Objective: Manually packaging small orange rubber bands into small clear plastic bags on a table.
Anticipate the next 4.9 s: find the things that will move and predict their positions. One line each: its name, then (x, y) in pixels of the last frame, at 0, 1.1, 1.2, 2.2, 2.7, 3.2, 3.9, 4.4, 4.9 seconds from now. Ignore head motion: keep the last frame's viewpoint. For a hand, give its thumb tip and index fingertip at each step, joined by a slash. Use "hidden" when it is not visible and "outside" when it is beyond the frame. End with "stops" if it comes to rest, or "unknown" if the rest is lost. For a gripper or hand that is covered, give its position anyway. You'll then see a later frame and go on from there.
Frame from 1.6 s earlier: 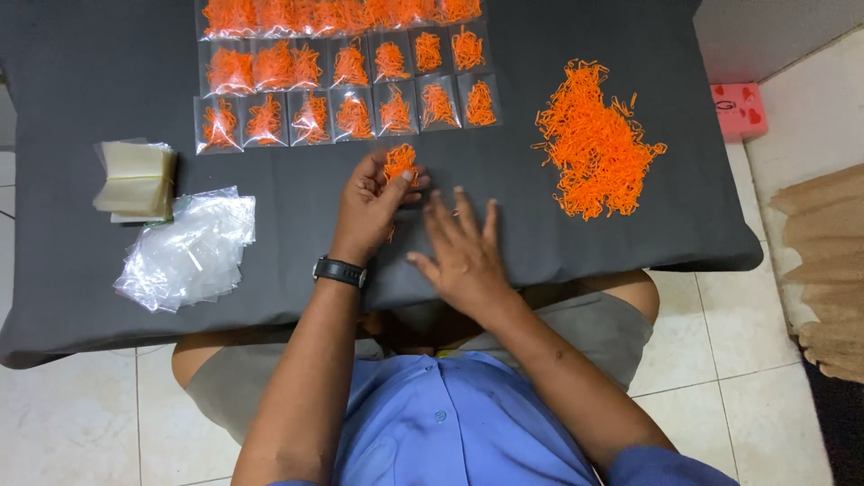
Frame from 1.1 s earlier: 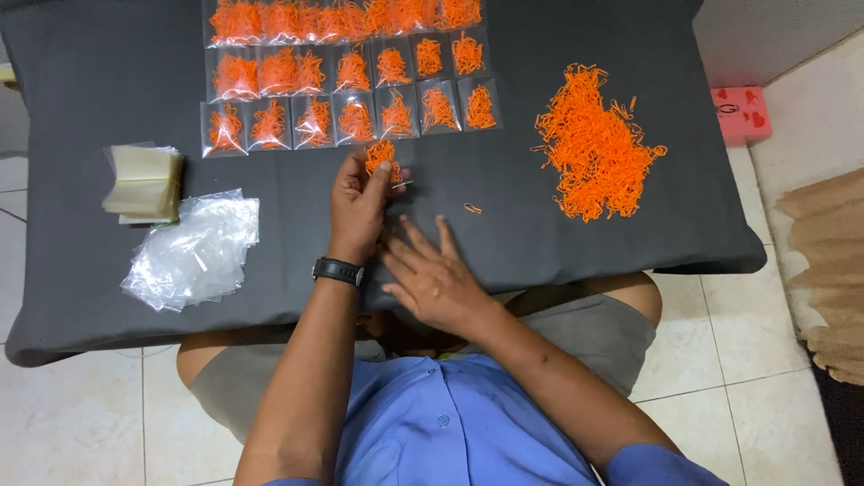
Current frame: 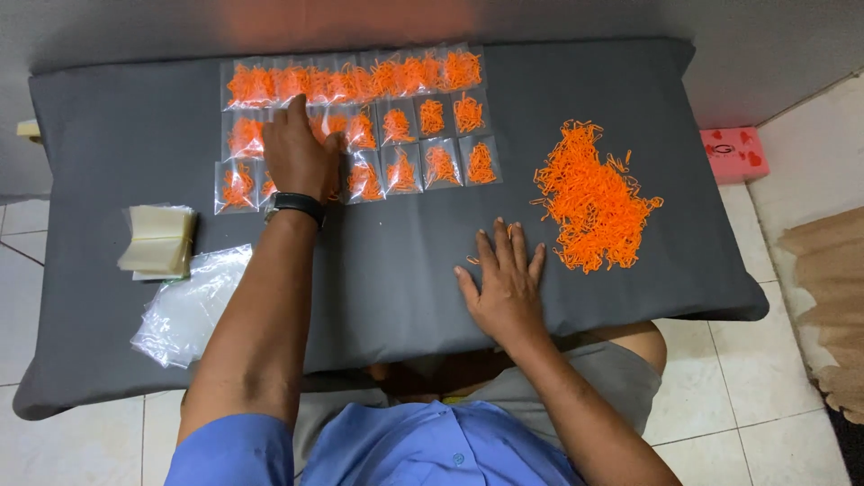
small clear plastic bag: hidden hidden hidden hidden hidden hidden (220, 281) (398, 280) (422, 271)
single orange rubber band: (474, 261) (526, 245) (533, 244) hidden hidden hidden hidden hidden hidden
left hand: (340, 139)/(302, 99) (504, 466)/(561, 402) outside/(550, 430) (238, 311)/(234, 301) (232, 312)/(223, 298) (244, 308)/(229, 292) (213, 289)/(207, 276) (385, 273)/(387, 265) (410, 270)/(412, 268)
right hand: (457, 271)/(481, 237) (464, 265)/(473, 232) (456, 279)/(460, 257) (459, 282)/(471, 250) (570, 220)/(571, 212) (598, 196)/(602, 180) (601, 208)/(601, 193) (432, 277)/(434, 228) (435, 250)/(431, 248)

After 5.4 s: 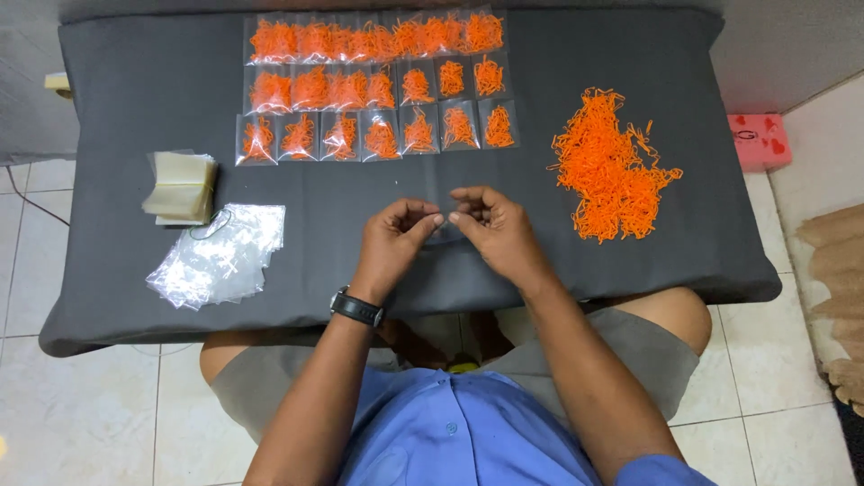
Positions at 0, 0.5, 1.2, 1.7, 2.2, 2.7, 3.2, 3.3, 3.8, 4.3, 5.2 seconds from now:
small clear plastic bag: (444, 225) (446, 217) (454, 224) (445, 199) (443, 198) (452, 200) (453, 204) stops
pinch of orange rubber bands: hidden hidden hidden hidden (615, 156) (516, 180) (464, 194) (465, 192) (446, 219) stops
left hand: (440, 219)/(437, 207) (433, 211)/(434, 216) (461, 249)/(451, 189) (457, 214)/(443, 175) (451, 215)/(436, 177) (460, 217)/(443, 178) (461, 219)/(445, 180) (462, 221)/(445, 180) (471, 232)/(446, 178) (464, 227)/(443, 179) (462, 229)/(439, 174)
right hand: (454, 216)/(453, 196) (462, 208)/(471, 199) (460, 224)/(445, 219) (541, 179)/(547, 161) (619, 164)/(618, 153) (518, 171)/(525, 160) (476, 194)/(467, 184) (476, 194)/(469, 184) (467, 189)/(459, 172) (485, 167)/(486, 152) (487, 178)/(485, 173)

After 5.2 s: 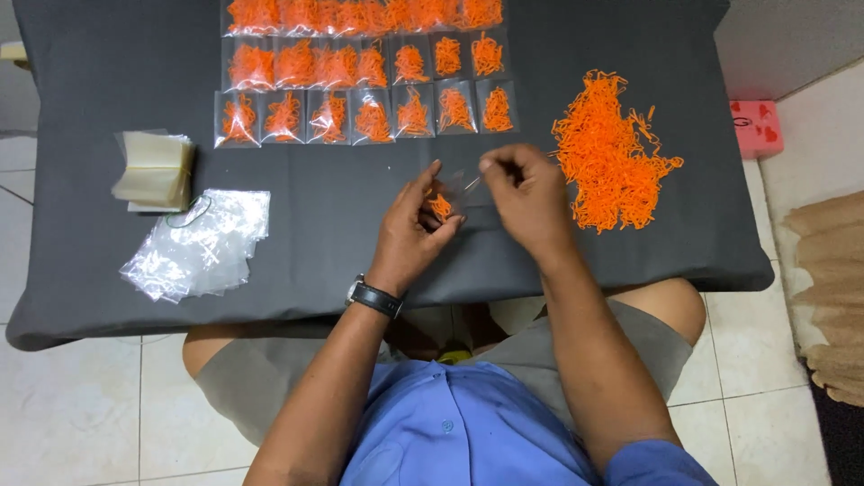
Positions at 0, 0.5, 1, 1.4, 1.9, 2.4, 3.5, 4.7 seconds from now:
small clear plastic bag: (448, 197) (433, 203) (433, 207) (447, 202) (408, 180) (412, 184) (446, 197) (450, 203)
pinch of orange rubber bands: (440, 205) (439, 208) (437, 210) (441, 207) (408, 185) (412, 188) (440, 205) hidden
pinch of orange rubber bands: hidden hidden hidden hidden hidden hidden (496, 172) (460, 204)
left hand: (458, 221)/(435, 162) (449, 222)/(425, 152) (457, 220)/(421, 149) (454, 218)/(412, 147) (421, 190)/(357, 147) (430, 194)/(371, 146) (459, 218)/(435, 159) (458, 224)/(451, 175)
right hand: (486, 167)/(484, 162) (436, 207)/(435, 186) (443, 191)/(450, 192) (473, 181)/(474, 175) (420, 236)/(424, 213) (454, 228)/(455, 226) (494, 163)/(495, 158) (470, 187)/(465, 179)

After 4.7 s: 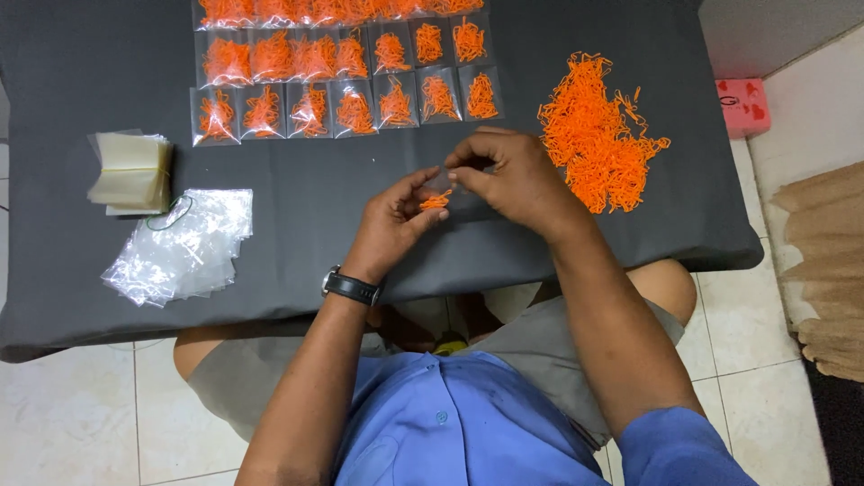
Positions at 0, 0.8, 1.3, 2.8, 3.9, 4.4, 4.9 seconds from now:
small clear plastic bag: (435, 193) (434, 190) (422, 185) (418, 180) stops
left hand: (445, 214)/(435, 165) (443, 209)/(437, 164) (430, 198)/(417, 158) (425, 195)/(414, 169) stops
right hand: (453, 175)/(448, 168) (454, 165)/(444, 153) (450, 199)/(450, 201) (572, 132)/(586, 117) (598, 109)/(601, 104) (600, 116)/(596, 112) (587, 133)/(591, 120)

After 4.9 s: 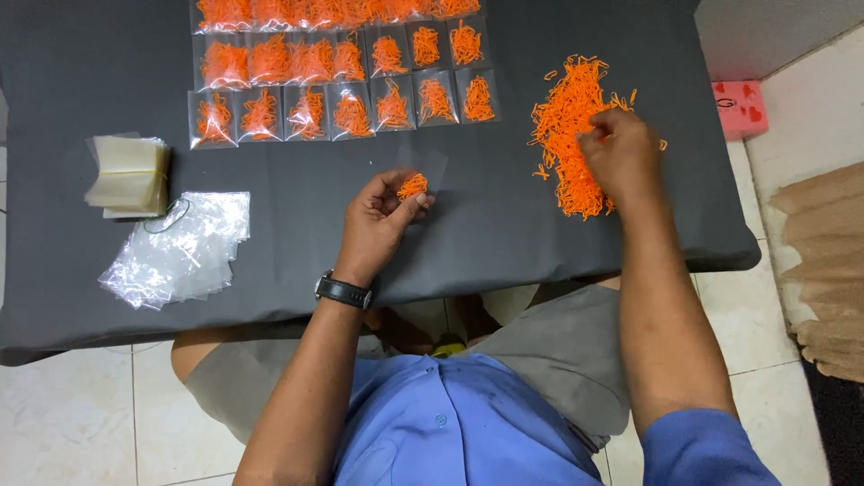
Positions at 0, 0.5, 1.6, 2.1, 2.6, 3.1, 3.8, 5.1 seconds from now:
small clear plastic bag: (417, 181) (422, 186) (433, 195) (433, 194) (432, 191) (413, 181) (415, 179) (424, 190)
pinch of orange rubber bands: hidden (580, 128) (452, 172) (456, 176) (438, 187) hidden hidden hidden
single orange rubber band: hidden hidden hidden hidden (467, 234) (487, 208) (512, 177) hidden
left hand: (423, 199)/(414, 172) (431, 201)/(420, 170) (440, 212)/(438, 177) (440, 212)/(436, 174) (440, 212)/(435, 174) (417, 189)/(414, 176) (420, 190)/(414, 177) (436, 210)/(425, 171)
right hand: (587, 135)/(591, 123) (580, 127)/(582, 121) (461, 172)/(454, 165) (462, 165)/(452, 159) (456, 180)/(446, 168) (465, 234)/(462, 221) (523, 185)/(525, 181) (565, 153)/(567, 142)

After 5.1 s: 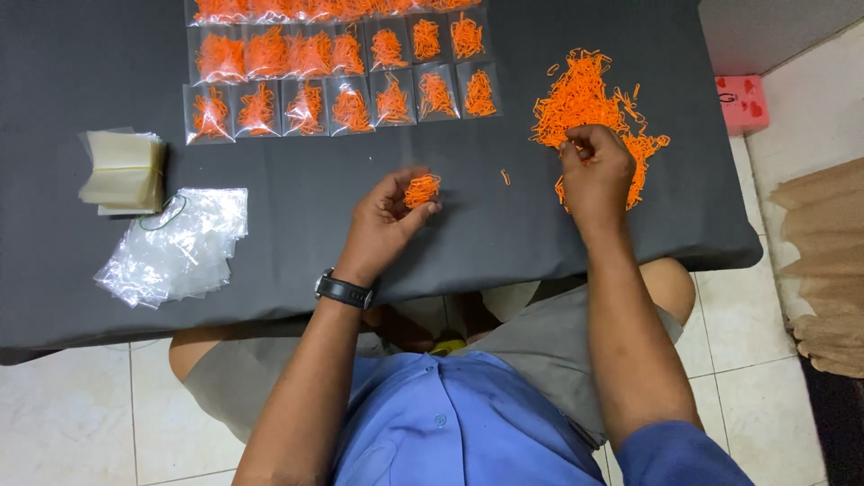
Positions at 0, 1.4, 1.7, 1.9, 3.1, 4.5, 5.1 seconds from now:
pinch of orange rubber bands: (568, 143) (438, 184) (433, 176) hidden hidden hidden hidden
pinch of orange rubber bands: hidden hidden hidden hidden hidden (558, 135) (438, 171)
left hand: (436, 207)/(425, 167) (439, 212)/(435, 173) (438, 210)/(428, 172) (425, 192)/(421, 176) (430, 201)/(421, 181) (436, 208)/(429, 183) (441, 217)/(441, 181)
right hand: (567, 148)/(569, 137) (440, 160)/(433, 160) (469, 143)/(453, 132) (449, 166)/(460, 146) (475, 161)/(479, 163) (556, 136)/(561, 135) (443, 170)/(441, 171)

